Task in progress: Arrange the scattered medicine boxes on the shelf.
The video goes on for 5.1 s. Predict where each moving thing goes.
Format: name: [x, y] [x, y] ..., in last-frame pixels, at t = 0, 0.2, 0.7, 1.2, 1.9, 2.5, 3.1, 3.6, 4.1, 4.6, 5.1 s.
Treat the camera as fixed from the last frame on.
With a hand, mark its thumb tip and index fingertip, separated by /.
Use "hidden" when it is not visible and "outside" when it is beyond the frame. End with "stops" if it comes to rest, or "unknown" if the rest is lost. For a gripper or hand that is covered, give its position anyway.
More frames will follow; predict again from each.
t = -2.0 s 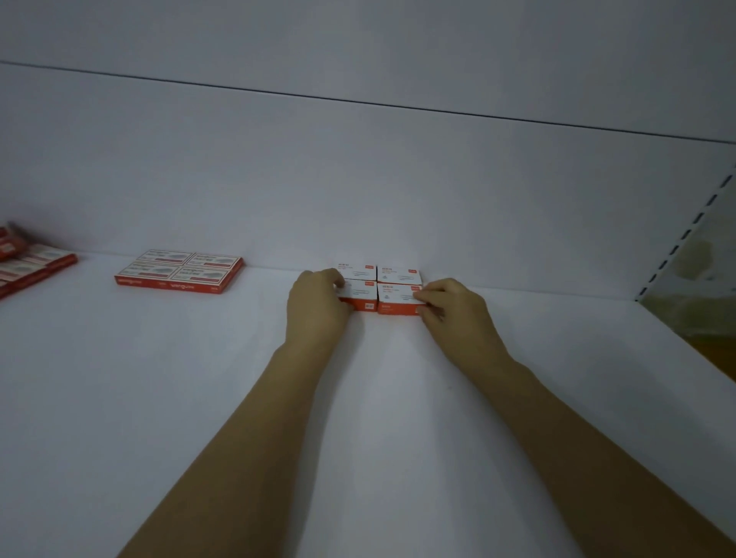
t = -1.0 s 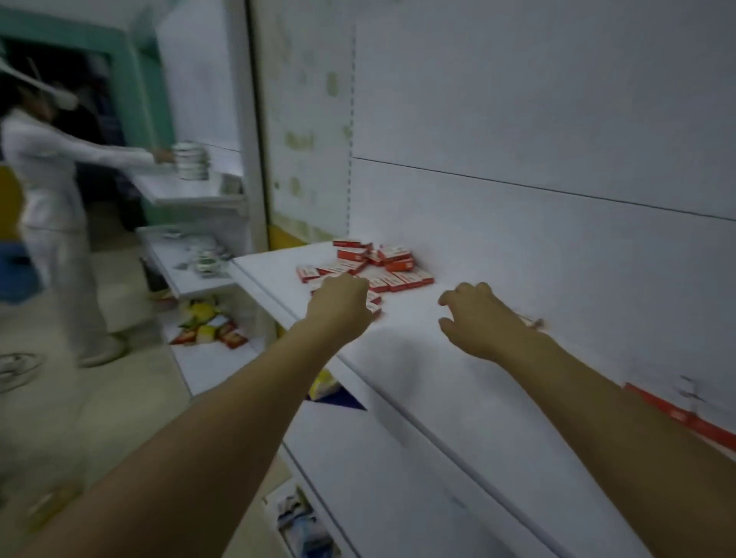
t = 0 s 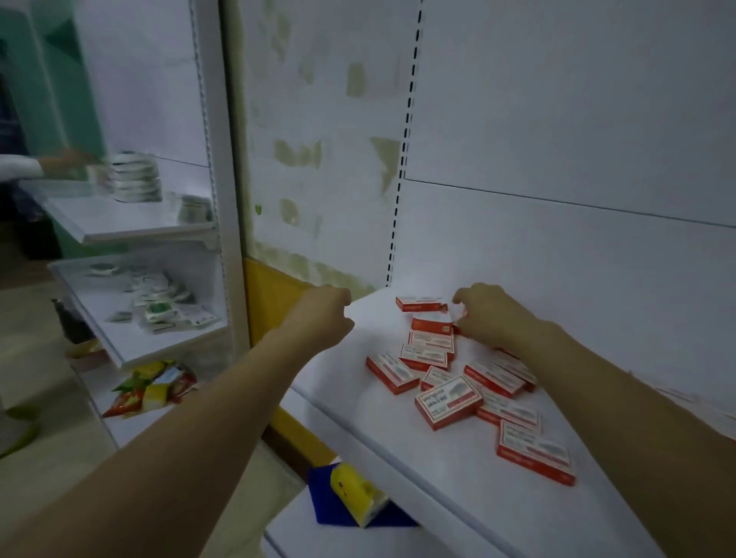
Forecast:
white and orange box: hidden hidden hidden [495, 298] hidden hidden hidden outside outside outside outside
left hand: [351, 313]/[348, 293] [368, 299]/[366, 284] [370, 296]/[374, 285] [424, 286]/[431, 270] outside unknown
right hand: [451, 317]/[455, 301] [448, 301]/[446, 278] [441, 300]/[432, 286] [503, 303]/[508, 282] unknown

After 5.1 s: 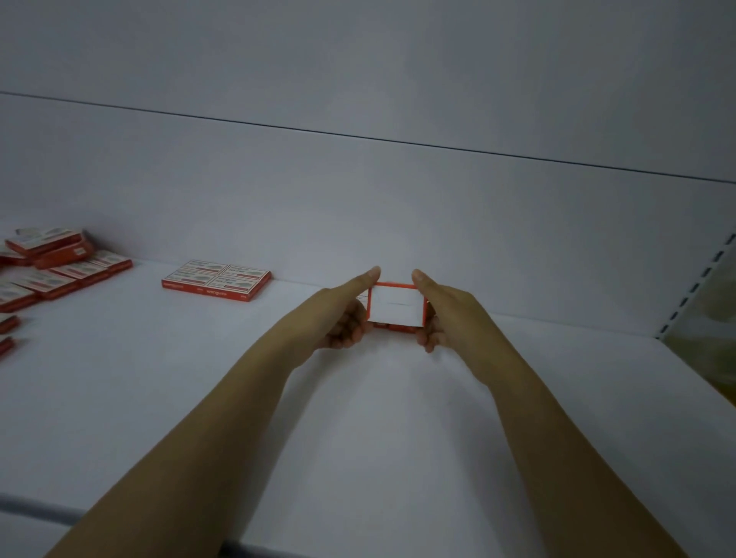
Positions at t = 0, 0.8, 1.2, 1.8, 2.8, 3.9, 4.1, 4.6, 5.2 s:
white and orange box: [397, 306] [379, 294] [382, 290] [375, 313] [363, 326] hidden hidden hidden [322, 324]
red-bordered white box: [5, 346] [5, 346] [5, 346] [5, 346] [5, 346] [5, 346] [5, 346] outside [165, 275]
left hand: [383, 269]/[373, 323] [370, 326]/[376, 279] [374, 317]/[371, 275] [367, 329]/[362, 289] [352, 338]/[352, 326] outside outside outside [118, 293]/[140, 260]
right hand: [410, 272]/[404, 303] [367, 317]/[373, 263] [390, 304]/[398, 265] [381, 331]/[392, 295] [373, 338]/[380, 315] [90, 352]/[102, 319] outside/[7, 326] outside [128, 286]/[147, 262]

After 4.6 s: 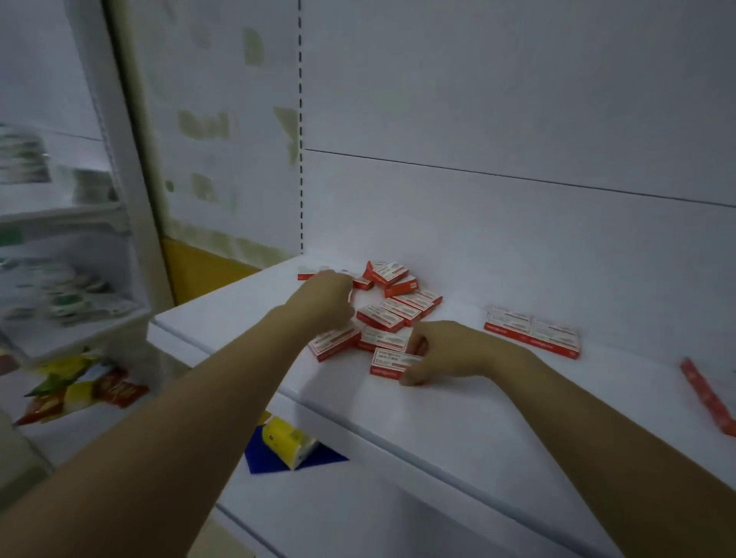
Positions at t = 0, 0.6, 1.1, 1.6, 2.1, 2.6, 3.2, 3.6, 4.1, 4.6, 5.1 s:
red-bordered white box: [394, 364] [518, 324] [529, 322] [534, 316] [534, 305] [525, 306] [523, 307] [516, 322] [505, 340] stops
left hand: [350, 301]/[348, 288] [495, 337]/[506, 309] [513, 323]/[515, 296] [513, 298]/[513, 310] [517, 332]/[527, 304] [506, 325]/[514, 292] [509, 316]/[512, 287] [499, 333]/[503, 304] [495, 342]/[493, 326] [490, 337]/[489, 319] [465, 320]/[459, 301]
right hand: [397, 377]/[404, 352] [514, 334]/[530, 315] [544, 338]/[546, 310] [557, 305]/[542, 314] [533, 298]/[541, 276] [534, 318]/[539, 289] [539, 324]/[540, 293] [531, 334]/[528, 306] [521, 348]/[512, 331] [521, 345]/[514, 330] [512, 334]/[508, 308]

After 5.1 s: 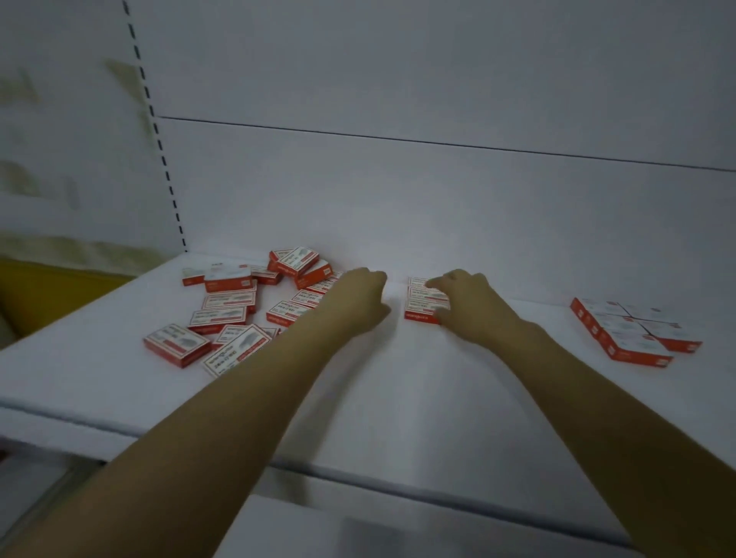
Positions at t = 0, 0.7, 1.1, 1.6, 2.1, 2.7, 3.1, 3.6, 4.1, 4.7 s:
red-bordered white box: [271, 333] [311, 336] [413, 298] [454, 285] [446, 272] [455, 281] [437, 277] [451, 271] [453, 267] [481, 301]
left hand: [388, 301]/[378, 281] [239, 311]/[226, 303] [366, 315]/[365, 276] [431, 294]/[434, 271] [435, 268]/[430, 268] [435, 276]/[438, 285] [435, 300]/[445, 270] [452, 288]/[453, 248] [443, 278]/[443, 248] [434, 302]/[436, 269]
right hand: [435, 307]/[427, 280] [323, 347]/[309, 315] [412, 312]/[416, 287] [457, 293]/[461, 270] [466, 271]/[459, 270] [475, 264]/[462, 276] [431, 289]/[434, 249] [452, 299]/[456, 275] [455, 283]/[478, 260] [487, 313]/[484, 286]

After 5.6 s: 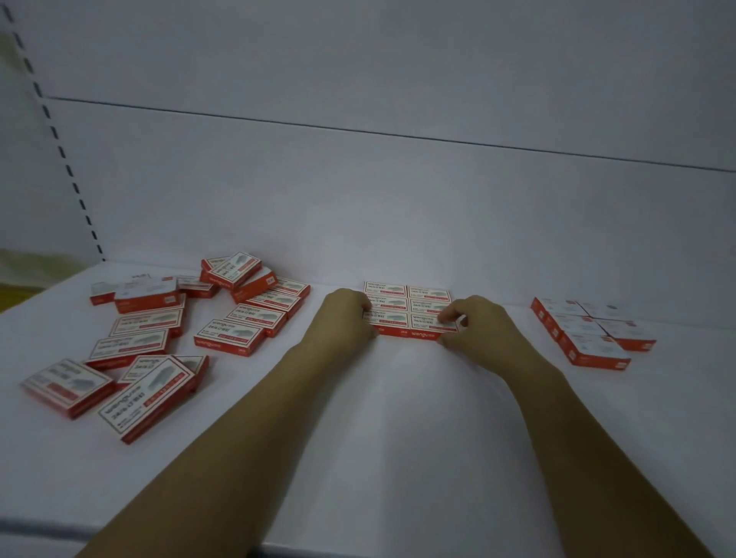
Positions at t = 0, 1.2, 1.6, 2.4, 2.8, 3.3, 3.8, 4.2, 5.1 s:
red-bordered white box: [230, 336] [232, 344] [330, 320] [393, 283] [395, 289] [398, 282] [397, 279] [408, 298] [398, 276]
left hand: [373, 324]/[369, 307] [109, 339]/[116, 313] [284, 333]/[283, 288] [378, 295]/[374, 263] [383, 259]/[374, 306] [392, 317]/[398, 296] [390, 302]/[385, 269] [413, 317]/[415, 278] [383, 293]/[374, 246]
right hand: [439, 334]/[438, 314] [233, 358]/[240, 332] [338, 331]/[333, 296] [412, 295]/[408, 260] [415, 267]/[403, 289] [392, 281]/[396, 250] [407, 291]/[413, 257] [398, 320]/[402, 293] [412, 288]/[424, 251]

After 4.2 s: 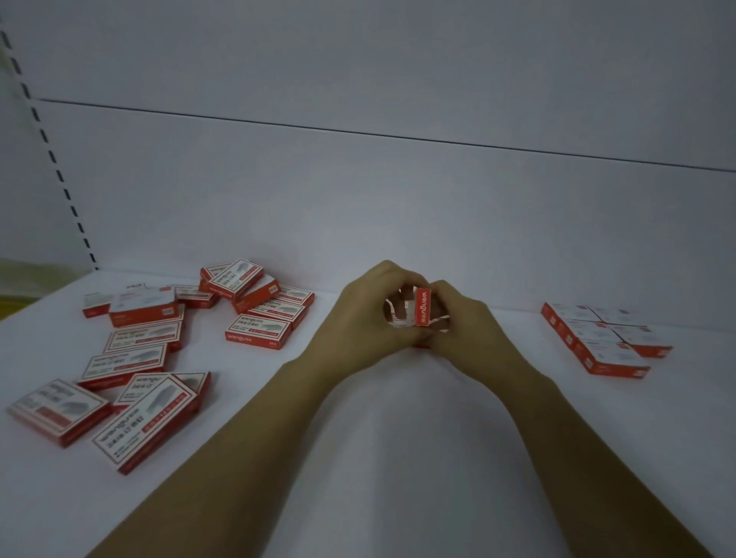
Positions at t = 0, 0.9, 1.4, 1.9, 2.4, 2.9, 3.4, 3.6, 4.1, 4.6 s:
red-bordered white box: [421, 307] [409, 284] [406, 352] [394, 350] [395, 348] [393, 352] stops
red-bordered white box: [145, 422] [145, 422] [145, 422] [145, 422] [145, 422] [145, 422] [145, 422] [154, 434] [309, 374] [403, 323]
left hand: [427, 328]/[429, 287] [394, 302]/[383, 252] [396, 368]/[393, 337] [383, 365]/[375, 333] [382, 359]/[375, 348] [278, 359]/[276, 327] [27, 429]/[48, 381] [38, 426]/[58, 365] [243, 386]/[272, 319] [376, 328]/[385, 288]
right hand: [410, 330]/[413, 301] [424, 296]/[435, 257] [422, 364]/[421, 346] [405, 365]/[408, 345] [406, 358]/[401, 332] [338, 380]/[322, 331] [182, 427]/[110, 372] [182, 429]/[139, 387] [319, 392]/[308, 345] [419, 341]/[415, 301]

